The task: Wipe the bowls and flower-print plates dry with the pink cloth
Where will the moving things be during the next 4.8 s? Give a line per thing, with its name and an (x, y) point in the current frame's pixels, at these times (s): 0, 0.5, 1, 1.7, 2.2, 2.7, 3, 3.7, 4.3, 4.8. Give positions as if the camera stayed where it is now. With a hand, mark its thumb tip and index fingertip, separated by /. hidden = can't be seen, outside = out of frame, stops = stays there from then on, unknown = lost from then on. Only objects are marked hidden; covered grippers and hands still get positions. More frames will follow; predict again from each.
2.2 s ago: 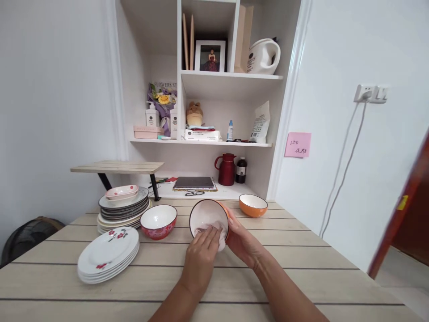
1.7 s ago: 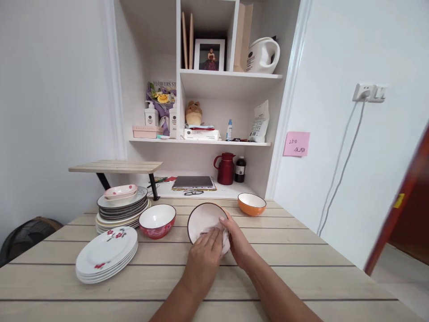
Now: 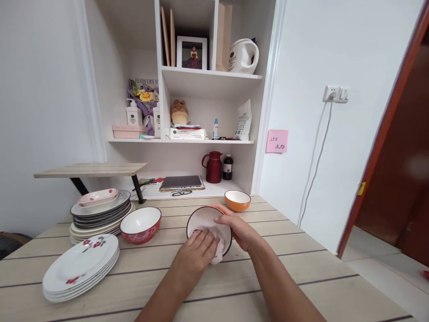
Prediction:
orange bowl with white inside: (209, 230) (190, 222) (198, 228) (190, 224) (204, 228) (199, 224) (188, 224) (210, 231) (196, 225) (208, 231)
pink cloth: (215, 243) (198, 235) (211, 239) (198, 237) (213, 241) (207, 235) (201, 234) (214, 243) (208, 234) (211, 244)
left hand: (208, 252)/(219, 243) (197, 243)/(203, 232) (204, 249)/(212, 237) (201, 244)/(203, 233) (205, 249)/(214, 238) (198, 244)/(207, 236) (199, 243)/(203, 232) (207, 252)/(216, 243) (204, 246)/(212, 235) (205, 252)/(212, 241)
right hand: (216, 220)/(208, 208) (203, 220)/(203, 204) (208, 220)/(204, 207) (204, 220)/(202, 205) (212, 222)/(206, 207) (209, 221)/(208, 201) (201, 217)/(200, 206) (218, 221)/(211, 206) (206, 220)/(202, 211) (213, 223)/(208, 205)

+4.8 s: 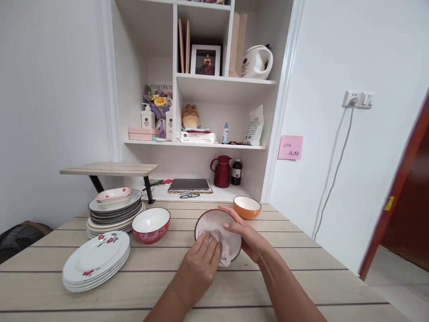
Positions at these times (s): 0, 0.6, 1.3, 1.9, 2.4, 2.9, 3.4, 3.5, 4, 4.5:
orange bowl with white inside: (218, 235) (216, 238) (222, 220) (219, 223) (190, 218) (194, 222) (197, 239) (200, 239) (207, 236) (202, 240)
pink cloth: (220, 249) (220, 250) (224, 271) (219, 278) (219, 278) (227, 258) (184, 229) (188, 223) (211, 216) (189, 223)
left hand: (214, 256)/(221, 246) (221, 261)/(225, 248) (229, 293)/(228, 258) (208, 242)/(216, 235) (197, 233)/(196, 230) (199, 235)/(202, 232) (208, 244)/(210, 235) (208, 245)/(211, 238) (207, 245)/(213, 239) (202, 240)/(208, 234)
right hand: (223, 228)/(218, 209) (224, 232)/(217, 213) (231, 216)/(236, 203) (229, 213)/(229, 212) (229, 206)/(231, 199) (220, 247)/(216, 250) (188, 232)/(175, 233) (192, 222)/(183, 224) (210, 208)/(203, 210) (193, 229)/(183, 227)

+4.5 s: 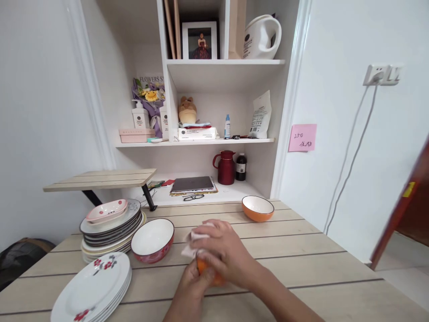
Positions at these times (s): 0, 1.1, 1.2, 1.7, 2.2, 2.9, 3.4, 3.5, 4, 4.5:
orange bowl with white inside: (213, 263) (205, 250) (207, 250) (208, 257) (227, 268) (222, 267) (221, 269) (221, 268) (225, 259) (221, 269)
pink cloth: (196, 243) (184, 259) (188, 253) (219, 232) (216, 230) (218, 235) (230, 228) (231, 233) (248, 276) (268, 227)
left hand: (214, 265)/(219, 252) (184, 256)/(185, 240) (187, 255)/(189, 240) (199, 254)/(200, 241) (219, 279)/(224, 254) (213, 263)/(214, 244) (211, 265)/(215, 247) (210, 264)/(214, 246) (230, 275)/(231, 258) (218, 312)/(225, 317)
right hand: (202, 254)/(190, 251) (185, 282)/(169, 276) (191, 273)/(175, 265) (220, 224)/(214, 220) (222, 229)/(211, 231) (216, 227)/(207, 223) (229, 221)/(225, 217) (230, 226)/(227, 224) (231, 260)/(227, 251) (269, 224)/(273, 218)

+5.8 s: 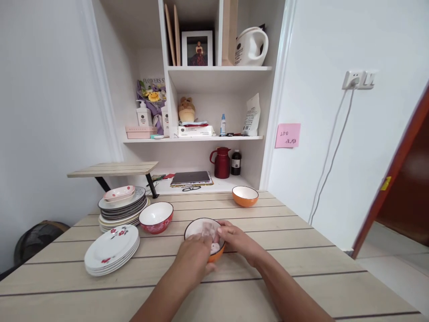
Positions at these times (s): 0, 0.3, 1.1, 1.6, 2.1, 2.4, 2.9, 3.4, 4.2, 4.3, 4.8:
orange bowl with white inside: (204, 240) (204, 240) (204, 225) (200, 228) (209, 227) (207, 230) (201, 224) (206, 231) (211, 227) (214, 227) (204, 233)
pink cloth: (208, 235) (207, 241) (209, 230) (207, 231) (218, 242) (200, 236) (216, 237) (202, 241) (223, 239) (220, 246) (204, 242)
left hand: (214, 273)/(213, 244) (215, 267)/(215, 254) (211, 242)/(219, 230) (206, 244)/(204, 217) (211, 252)/(225, 234) (199, 245)/(210, 239) (212, 240)/(218, 223) (202, 247)/(211, 240) (221, 251)/(232, 230) (213, 253)/(229, 242) (200, 245)/(207, 237)
right hand: (218, 228)/(216, 242) (224, 219)/(215, 221) (212, 217)/(210, 216) (210, 217)/(209, 210) (219, 214)/(216, 209) (213, 218)/(209, 212) (213, 221)/(218, 205) (215, 226)/(211, 207) (223, 218)/(219, 204) (223, 219)/(219, 204) (211, 229)/(216, 206)

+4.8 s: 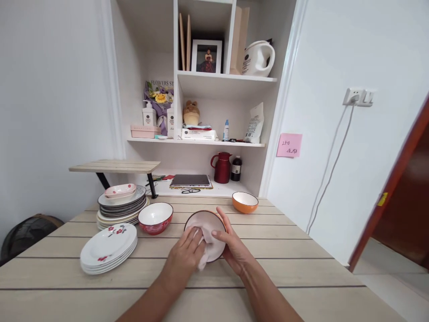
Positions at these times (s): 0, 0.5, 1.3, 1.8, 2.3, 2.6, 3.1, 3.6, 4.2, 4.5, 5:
orange bowl with white inside: (205, 235) (215, 231) (210, 236) (211, 230) (213, 226) (215, 223) (219, 223) (203, 224) (201, 226) (204, 228) (204, 228)
pink cloth: (204, 245) (231, 251) (203, 246) (205, 245) (242, 251) (217, 237) (222, 231) (200, 233) (196, 233) (199, 239) (201, 239)
left hand: (200, 247)/(208, 240) (225, 261)/(237, 243) (199, 242)/(208, 235) (201, 238)/(208, 231) (237, 252)/(248, 240) (215, 234)/(223, 226) (204, 222)/(200, 215) (192, 223)/(198, 217) (192, 224)/(198, 221) (192, 224)/(199, 220) (189, 223)/(202, 220)
right hand: (214, 231)/(218, 209) (227, 222)/(222, 205) (220, 226)/(218, 212) (220, 228)/(220, 210) unknown

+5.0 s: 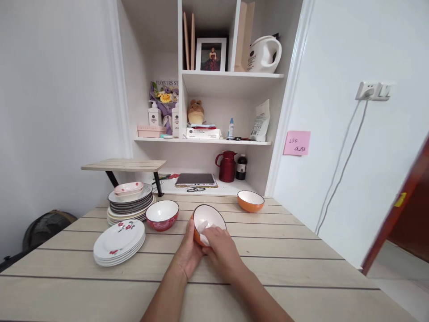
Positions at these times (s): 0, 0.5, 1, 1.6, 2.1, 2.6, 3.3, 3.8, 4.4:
pink cloth: (206, 237) (202, 235) (205, 230) (215, 226) (205, 239) (227, 224) (206, 239) (227, 221) (228, 222)
left hand: (194, 220)/(207, 218) (198, 224)/(204, 219) (195, 223)/(208, 220) (194, 223)/(190, 211) (186, 220)/(206, 225) (210, 231)/(197, 212) (188, 220)/(210, 226) unknown
right hand: (209, 249)/(202, 243) (208, 252)/(198, 242) (215, 250)/(206, 246) (201, 244)/(199, 221) (200, 260)/(194, 245) (213, 230)/(211, 219) (203, 256)/(193, 235) (215, 232)/(210, 219) (220, 227)/(212, 218)

